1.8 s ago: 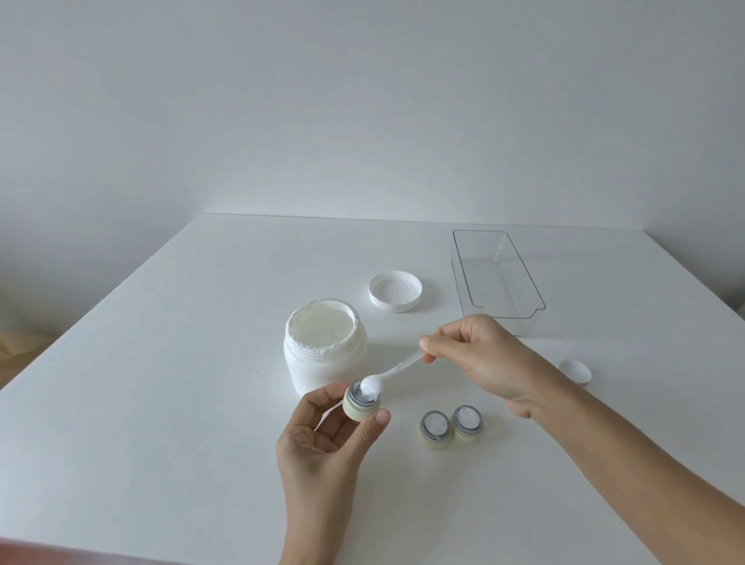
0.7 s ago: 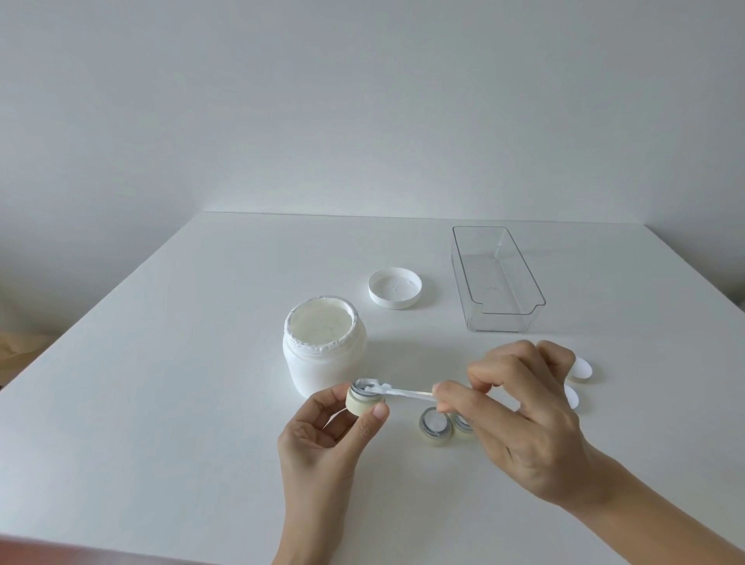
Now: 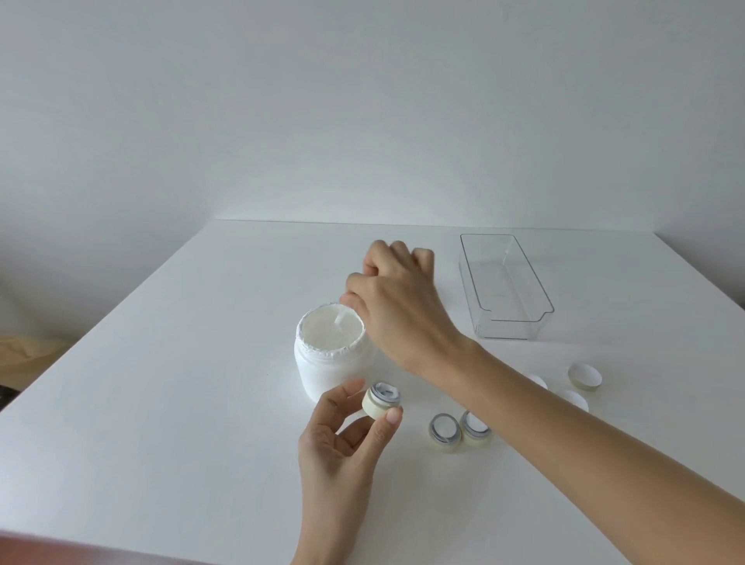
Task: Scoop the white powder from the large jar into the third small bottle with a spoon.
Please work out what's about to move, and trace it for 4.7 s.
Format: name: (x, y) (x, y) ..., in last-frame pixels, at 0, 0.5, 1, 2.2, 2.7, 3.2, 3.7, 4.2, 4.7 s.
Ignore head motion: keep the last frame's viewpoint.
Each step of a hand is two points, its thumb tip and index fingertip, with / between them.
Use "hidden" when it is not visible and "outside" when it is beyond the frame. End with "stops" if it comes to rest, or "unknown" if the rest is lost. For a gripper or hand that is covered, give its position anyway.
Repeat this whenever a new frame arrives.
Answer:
small white plastic spoon: (340, 318) (345, 332) (364, 305) (409, 371) (404, 394) (405, 314) (340, 327) (350, 320) (387, 325)
left hand: (404, 412)/(372, 384) (404, 422)/(377, 394) (395, 419)/(371, 393) (403, 425)/(375, 401) (401, 425)/(374, 402) (397, 418)/(371, 402) (392, 411)/(373, 392) (403, 423)/(376, 394) (384, 412)/(369, 384)
right hand: (344, 289)/(358, 299) (353, 293)/(370, 315) (393, 281)/(389, 303) (445, 337)/(448, 360) (450, 375)/(449, 388) (443, 293)/(441, 307) (329, 293)/(341, 307) (383, 283)/(384, 308) (416, 303)/(416, 328)

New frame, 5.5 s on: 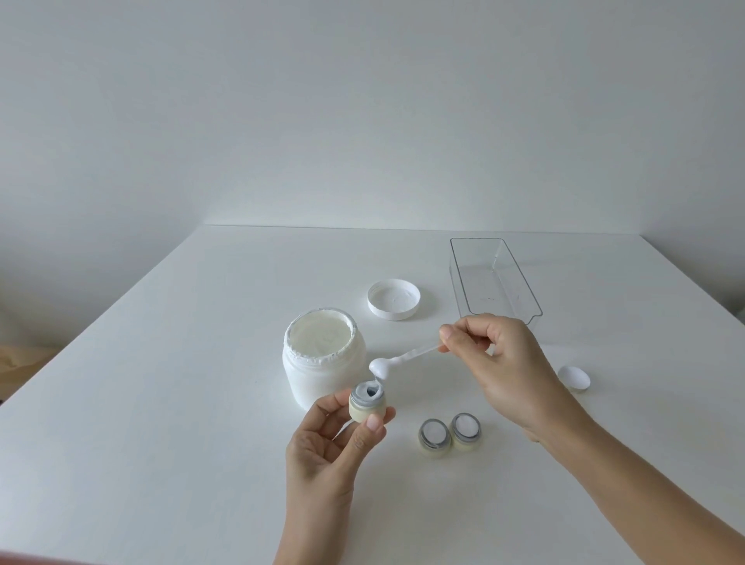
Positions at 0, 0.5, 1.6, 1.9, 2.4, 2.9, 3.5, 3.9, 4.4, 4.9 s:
small white plastic spoon: (405, 356) (393, 392) (322, 338) (337, 335) (363, 312) (396, 378) (404, 364) (396, 386) (413, 394) (421, 379)
left hand: (378, 424)/(366, 395) (366, 416)/(368, 402) (387, 425)/(374, 395) (396, 441)/(374, 401) (382, 429)/(372, 393) (394, 431)/(368, 390) (381, 425)/(375, 396) (384, 429)/(380, 405) (386, 424)/(375, 402) (393, 439)/(369, 397)
right hand: (442, 325)/(438, 354) (436, 379)/(435, 382) (315, 303)/(331, 320) (351, 295)/(363, 318) (392, 294)/(392, 317) (424, 348)/(427, 379) (444, 337)/(439, 359) (444, 370)/(438, 372) (467, 378)/(460, 375) (464, 355)/(464, 387)

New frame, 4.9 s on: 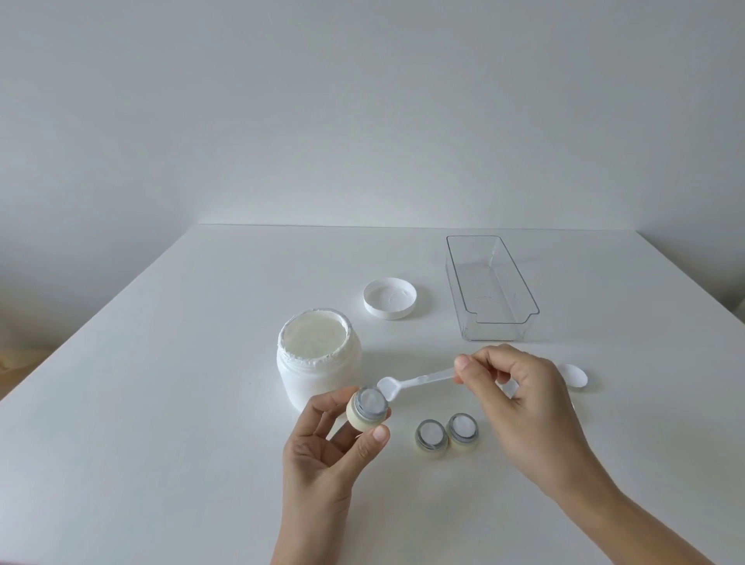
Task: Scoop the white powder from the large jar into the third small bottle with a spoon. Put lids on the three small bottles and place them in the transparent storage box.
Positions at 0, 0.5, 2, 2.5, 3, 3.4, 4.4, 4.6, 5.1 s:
small white plastic spoon: (417, 381) (409, 378) (420, 378) (416, 397) (412, 281) (400, 301) (409, 305) stops
small cream-colored bottle: (367, 409) (376, 409) (370, 412) (370, 410) (369, 408) (375, 410) (430, 364) (429, 366) (434, 371)
small gold lid with white lining: (510, 387) (510, 387) (510, 387) (510, 387) (510, 387) (517, 387) (531, 389) (520, 387) (465, 342)
left hand: (388, 442)/(364, 400) (389, 426)/(382, 387) (391, 442)/(361, 407) (386, 437)/(366, 398) (390, 437)/(362, 407) (394, 442)/(371, 407) (441, 384)/(421, 355) (441, 385)/(424, 355) (445, 391)/(430, 361)
right hand: (460, 356)/(460, 388) (453, 351)/(453, 383) (462, 363)/(453, 391) (466, 374)/(462, 408) (442, 274)/(449, 301) (426, 286)/(429, 295) (518, 396)/(509, 370) (510, 383)/(480, 360) (456, 352)/(469, 353)

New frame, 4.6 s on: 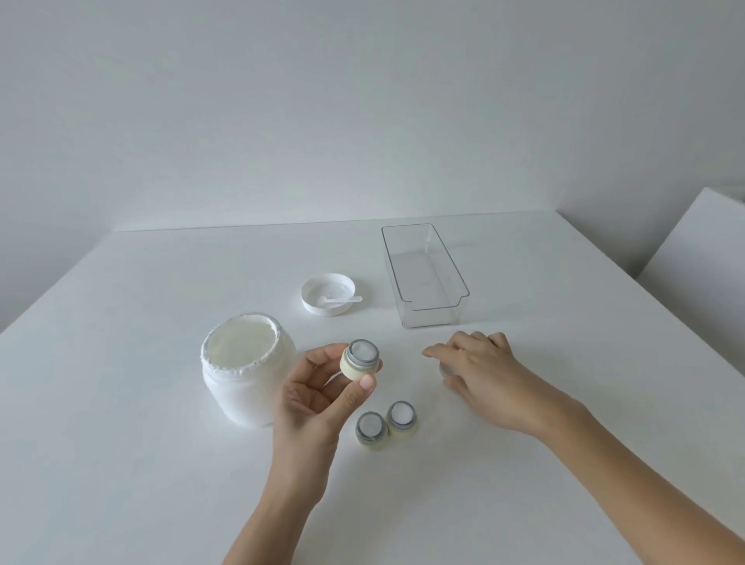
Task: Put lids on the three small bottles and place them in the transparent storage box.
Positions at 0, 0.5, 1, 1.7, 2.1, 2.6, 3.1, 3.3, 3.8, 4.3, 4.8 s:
small cream-colored bottle: (360, 360) (361, 364) (361, 370) (365, 372) (368, 374) (370, 377) (437, 355) (439, 364) stops
small cream-colored bottle: (371, 430) (371, 430) (371, 430) (371, 430) (371, 430) (371, 430) (371, 430) (371, 430) (367, 422) (392, 400) (391, 399)
small gold lid with white lining: (447, 369) (373, 336) (368, 359) (371, 364) (372, 367) (377, 369) (437, 349) (439, 357) stops
small gold lid with white lining: hidden hidden hidden hidden hidden hidden hidden hidden (488, 386) (421, 395) (405, 397)
left hand: (371, 378)/(354, 350) (374, 384)/(361, 356) (380, 391)/(366, 358) (381, 389)/(374, 364) (390, 393)/(375, 360) (393, 400)/(376, 363) (413, 463)/(371, 379) (395, 452)/(368, 396) (383, 441)/(363, 394) (410, 425)/(397, 388) (404, 417)/(393, 388)
right hand: (446, 366)/(418, 346) (380, 344)/(396, 343) (374, 374)/(364, 344) (383, 382)/(364, 353) (376, 381)/(372, 363) (370, 376)/(382, 378) (439, 359)/(423, 340) (440, 365)/(419, 345) (482, 386)/(467, 360) (417, 411)/(399, 384) (412, 413)/(394, 382)

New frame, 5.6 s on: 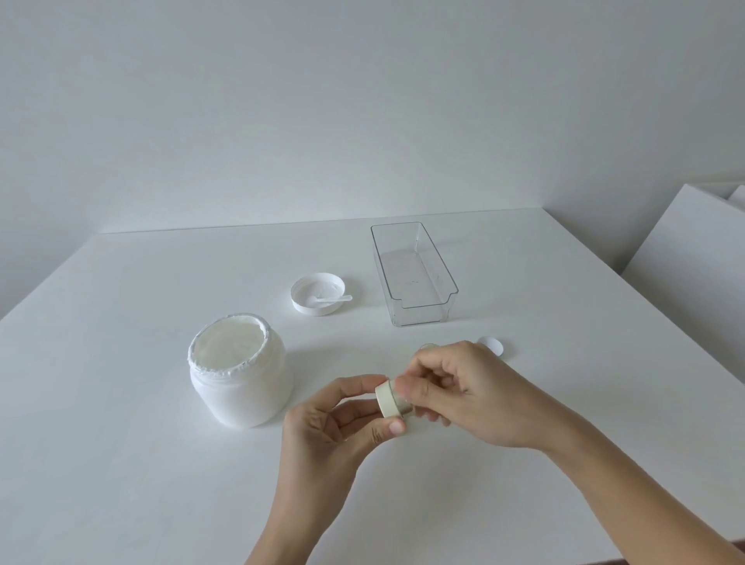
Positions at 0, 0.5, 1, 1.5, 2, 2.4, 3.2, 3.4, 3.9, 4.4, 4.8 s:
small cream-colored bottle: (389, 398) (392, 396) (416, 392) (456, 392) stops
small cream-colored bottle: (392, 417) (392, 417) (392, 417) (392, 417) (390, 402) (386, 387) (395, 382) (396, 384) (402, 381) (414, 374) (438, 362)
small gold lid with white lining: (403, 395) (403, 390) (424, 382) (456, 386) stops
small gold lid with white lining: (490, 347) (490, 347) (490, 347) (490, 347) (483, 347) (446, 336) (404, 372) (409, 378) (414, 375) (426, 366) (452, 358)
left hand: (404, 425)/(389, 386) (416, 420)/(389, 381) (438, 427)/(412, 372) (404, 434)/(381, 373) (400, 422)/(383, 373) (406, 417)/(385, 382) (417, 411)/(391, 371) (425, 413)/(395, 371) (422, 410)/(399, 371) (436, 402)/(412, 365) (464, 388)/(442, 358)
right hand: (391, 380)/(404, 404) (398, 383)/(398, 390) (418, 384)/(417, 388) (449, 392)/(442, 382) (502, 352)/(459, 332) (434, 349)/(441, 329) (408, 399)/(396, 360) (392, 366)/(410, 386) (406, 356)/(418, 388) (414, 383)/(411, 364) (436, 359)/(435, 367)

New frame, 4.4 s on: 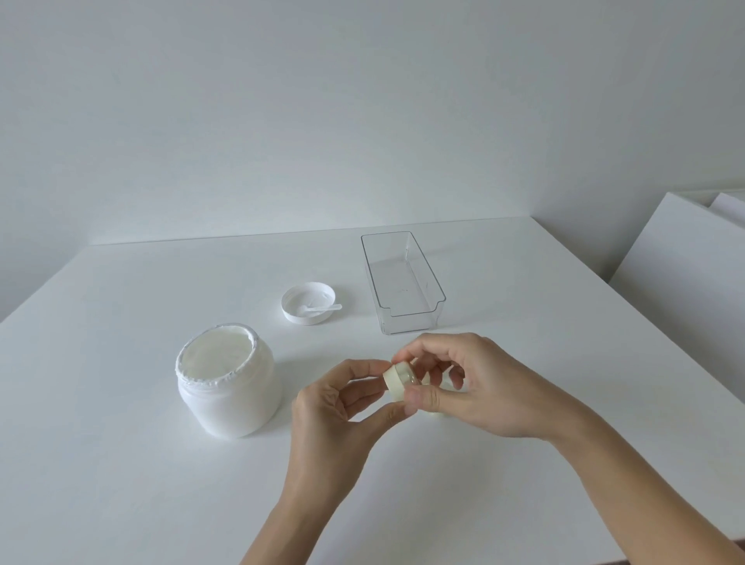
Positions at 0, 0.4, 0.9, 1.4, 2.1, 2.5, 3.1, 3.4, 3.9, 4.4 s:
small cream-colored bottle: hidden hidden (421, 369) (418, 302) (395, 311) stops
small cream-colored bottle: (441, 403) (441, 403) (441, 403) (441, 403) (441, 403) (441, 403) (440, 404) (434, 403) (399, 282) (389, 277)
small cream-colored bottle: (398, 382) (422, 370) (478, 321) (484, 302) (497, 302) (467, 273) (408, 284) (410, 290) (416, 288) (416, 288)
small gold lid with white lining: hidden hidden (421, 362) (413, 296) (393, 305) stops
small gold lid with white lining: (441, 395) (441, 395) (441, 395) (441, 395) (441, 395) (441, 395) (441, 397) (434, 397) (392, 276) hidden
small gold lid with white lining: (407, 374) (433, 365) (490, 318) (495, 299) (509, 298) (476, 268) (408, 277) (409, 284) (416, 281) (416, 281)
left hand: (421, 409)/(397, 374) (448, 396)/(427, 366) (423, 376)/(437, 344) (427, 310)/(430, 288) (394, 311)/(397, 300) (426, 297)/(425, 281) (452, 407)/(457, 381) (446, 404)/(449, 384) (407, 288)/(411, 268) (388, 274)/(395, 265)
right hand: (398, 391)/(396, 372) (421, 367)/(420, 374) (480, 326)/(472, 316) (482, 307)/(478, 295) (499, 308)/(496, 295) (467, 277)/(467, 264) (420, 270)/(402, 270) (425, 271)/(409, 277) (436, 275)/(426, 260) (425, 385)/(419, 348)

